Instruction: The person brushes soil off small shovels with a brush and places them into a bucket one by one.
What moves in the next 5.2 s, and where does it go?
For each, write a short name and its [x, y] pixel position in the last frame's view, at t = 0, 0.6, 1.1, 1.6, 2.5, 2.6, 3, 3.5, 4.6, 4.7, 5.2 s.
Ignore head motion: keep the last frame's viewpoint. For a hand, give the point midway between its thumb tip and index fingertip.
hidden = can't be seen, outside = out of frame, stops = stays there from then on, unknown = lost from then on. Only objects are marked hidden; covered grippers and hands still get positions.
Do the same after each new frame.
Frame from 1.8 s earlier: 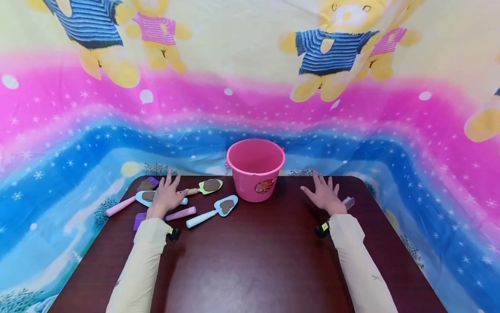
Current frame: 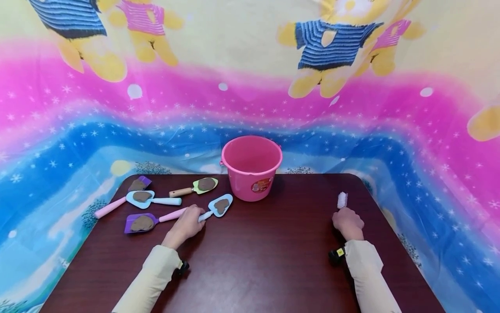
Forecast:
light blue toy shovel: [212, 211] [215, 214] [231, 221] [238, 217] [240, 213] [240, 212] [237, 211] [232, 210] [237, 208] stops
mauve cleaning brush: [342, 206] [324, 199] [289, 204] [269, 204] [252, 214] [253, 212] [261, 208] [266, 203] [250, 210] [250, 211] [258, 205]
flat brown soil clump: [222, 206] [225, 210] [242, 219] [251, 214] [256, 208] [257, 205] [255, 203] [252, 200] hidden hidden [260, 213]
left hand: [206, 220] [208, 222] [224, 228] [234, 226] [235, 221] [234, 219] [232, 218] [227, 217] [232, 217] stops
right hand: [344, 219] [332, 211] [296, 213] [275, 217] [259, 225] [260, 223] [267, 221] [272, 215] [255, 223] [254, 223] [263, 218]

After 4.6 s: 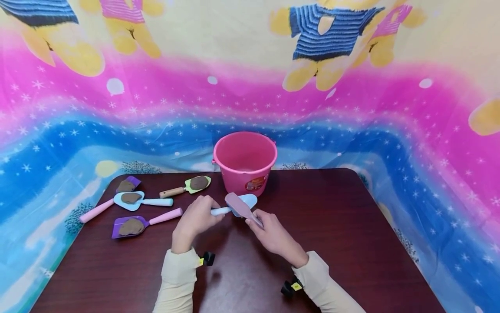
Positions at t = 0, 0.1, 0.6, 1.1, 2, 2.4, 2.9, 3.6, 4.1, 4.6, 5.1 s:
mauve cleaning brush: [245, 211] [244, 212] [253, 206] [262, 199] [246, 209] [245, 211] [250, 208] [259, 201] [262, 199] [248, 208] [243, 212]
right hand: [250, 225] [249, 225] [258, 219] [268, 212] [252, 222] [249, 224] [255, 220] [264, 215] [266, 212] [253, 221] [248, 224]

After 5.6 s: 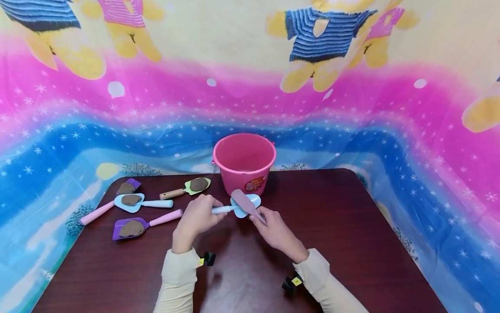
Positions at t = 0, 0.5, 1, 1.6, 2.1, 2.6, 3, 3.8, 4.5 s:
mauve cleaning brush: [249, 207] [258, 201] [263, 198] [248, 208] [244, 212] [247, 209] [254, 204] [258, 200] [246, 210]
right hand: [254, 221] [263, 214] [268, 211] [253, 221] [249, 224] [252, 222] [258, 218] [263, 213] [250, 222]

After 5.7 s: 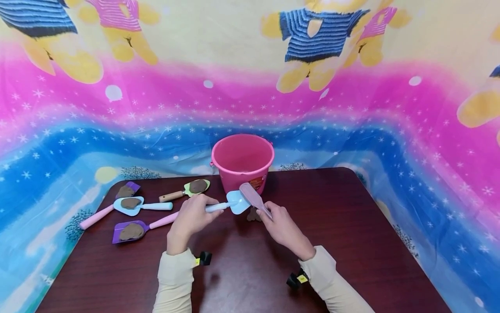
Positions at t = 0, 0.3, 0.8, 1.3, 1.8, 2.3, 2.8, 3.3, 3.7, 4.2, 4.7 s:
light blue toy shovel: [230, 204] [227, 203] [226, 203] [226, 204] [228, 205] [234, 205] [237, 207] [237, 201] stops
mauve cleaning brush: [256, 201] [261, 197] [266, 194] [267, 194] [266, 194] [265, 193] [266, 192] [265, 192] [261, 193] [252, 199] [251, 200]
left hand: [224, 211] [222, 210] [219, 210] [220, 210] [225, 214] [226, 218] [230, 221] [233, 213] stops
right hand: [261, 215] [265, 212] [271, 207] [273, 207] [271, 208] [271, 207] [271, 207] [270, 206] [265, 208] [257, 213] [256, 214]

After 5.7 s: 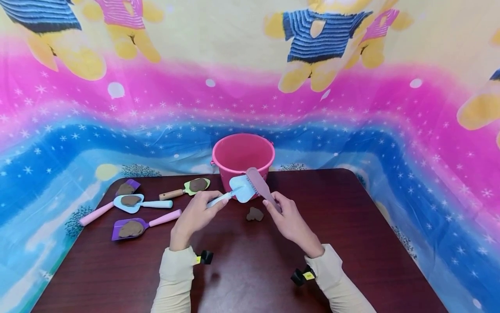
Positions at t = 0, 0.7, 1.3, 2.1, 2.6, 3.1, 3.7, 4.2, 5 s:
mauve cleaning brush: [263, 188] [272, 183] [251, 196] [261, 188] [268, 184] [273, 181] [258, 191] [250, 197] [263, 187]
right hand: [267, 204] [276, 199] [257, 211] [266, 203] [272, 200] [277, 197] [262, 206] [254, 212] [267, 203]

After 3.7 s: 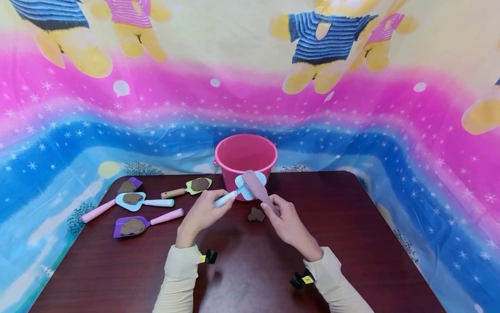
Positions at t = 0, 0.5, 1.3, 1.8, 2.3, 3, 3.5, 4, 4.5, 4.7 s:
light blue toy shovel: [237, 192] [240, 194] [240, 193] [238, 193] [236, 192] [236, 188] [232, 177] [235, 164] [239, 161] [241, 161]
mauve cleaning brush: [260, 191] [252, 198] [265, 188] [276, 182] [278, 183] [292, 181] [294, 183] [293, 186] [293, 190] [291, 193]
left hand: [236, 202] [239, 205] [237, 205] [235, 205] [234, 203] [233, 199] [229, 187] [231, 173] [236, 165] [239, 163]
right hand: [264, 207] [256, 213] [269, 203] [280, 197] [283, 197] [296, 192] [299, 195] [299, 198] [298, 202] [297, 205]

